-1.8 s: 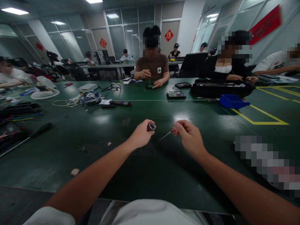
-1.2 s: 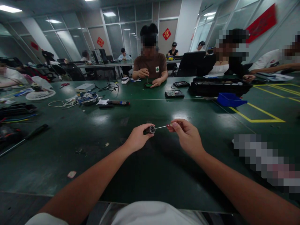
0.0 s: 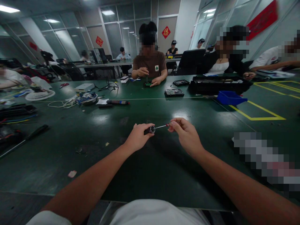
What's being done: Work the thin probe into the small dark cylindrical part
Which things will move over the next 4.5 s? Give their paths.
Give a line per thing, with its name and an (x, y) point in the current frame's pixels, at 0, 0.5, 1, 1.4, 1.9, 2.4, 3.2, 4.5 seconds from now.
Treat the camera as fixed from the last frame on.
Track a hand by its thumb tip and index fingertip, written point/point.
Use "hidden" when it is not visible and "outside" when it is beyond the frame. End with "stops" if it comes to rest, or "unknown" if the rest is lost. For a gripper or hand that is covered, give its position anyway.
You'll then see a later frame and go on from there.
left hand: (152, 134)/(155, 126) (153, 134)/(157, 125) (152, 133)/(156, 125) (152, 134)/(156, 125) (153, 135)/(155, 126) (153, 136)/(155, 127) (152, 135)/(155, 127) (156, 136)/(156, 136)
right hand: (171, 121)/(170, 122) (176, 117)/(174, 121) (172, 120)/(170, 122) (171, 121)/(170, 123) (179, 119)/(175, 121) (175, 120)/(173, 123) stops

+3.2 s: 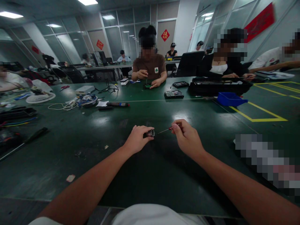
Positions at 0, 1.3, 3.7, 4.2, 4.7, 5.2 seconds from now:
small dark cylindrical part with silver rim: (150, 133) (154, 136) (36, 137) (35, 136) (33, 135) (77, 118)
left hand: (152, 138)/(155, 129) (156, 139)/(156, 138) (29, 134)/(26, 132) unknown

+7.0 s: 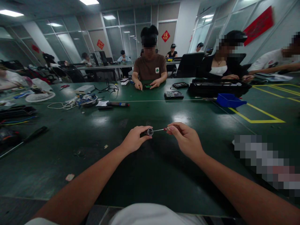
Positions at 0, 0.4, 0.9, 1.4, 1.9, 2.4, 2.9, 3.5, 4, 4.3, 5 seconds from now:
left hand: (150, 137)/(153, 128) (151, 136)/(153, 128) (152, 137)/(154, 129) (151, 136)/(152, 127) (151, 135)/(153, 126) (151, 136)/(153, 126) (151, 137)/(153, 127) (151, 137)/(152, 128) (151, 138)/(153, 129) (151, 138)/(152, 129) (154, 140)/(153, 134)
right hand: (170, 126)/(167, 127) (169, 129)/(167, 128) (171, 127)/(169, 126) (169, 126)/(168, 126) (175, 121)/(172, 125) (171, 125)/(168, 126) (174, 124)/(171, 125) (174, 125)/(171, 126) (174, 124)/(172, 127) stops

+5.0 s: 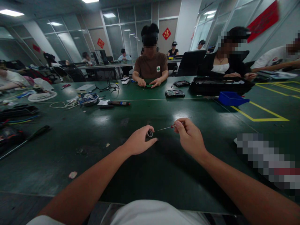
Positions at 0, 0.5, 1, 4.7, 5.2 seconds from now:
small dark cylindrical part with silver rim: (149, 134) (152, 138) (148, 134) (31, 138) (113, 120)
left hand: (155, 139)/(154, 133) (155, 141)/(156, 137) (154, 136)/(153, 133) (35, 135)/(32, 134) (116, 123)/(115, 116)
right hand: (176, 121)/(174, 124) (176, 121)/(173, 125) (175, 122)/(172, 125) (172, 124)/(169, 126) (169, 127)/(167, 125)

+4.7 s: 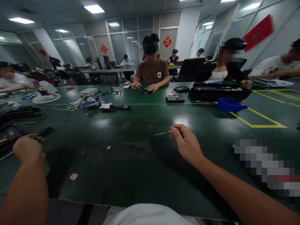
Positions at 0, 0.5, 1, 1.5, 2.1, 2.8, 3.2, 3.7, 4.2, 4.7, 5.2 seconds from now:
small dark cylindrical part with silver rim: (36, 139) (115, 123) (149, 134) (149, 134) (149, 133) (150, 134) stops
left hand: (40, 136)/(37, 135) (118, 126)/(117, 119) (149, 138)/(154, 132) (151, 138)/(154, 130) (151, 137)/(155, 130) (152, 138)/(155, 130) (154, 140)/(157, 132) stops

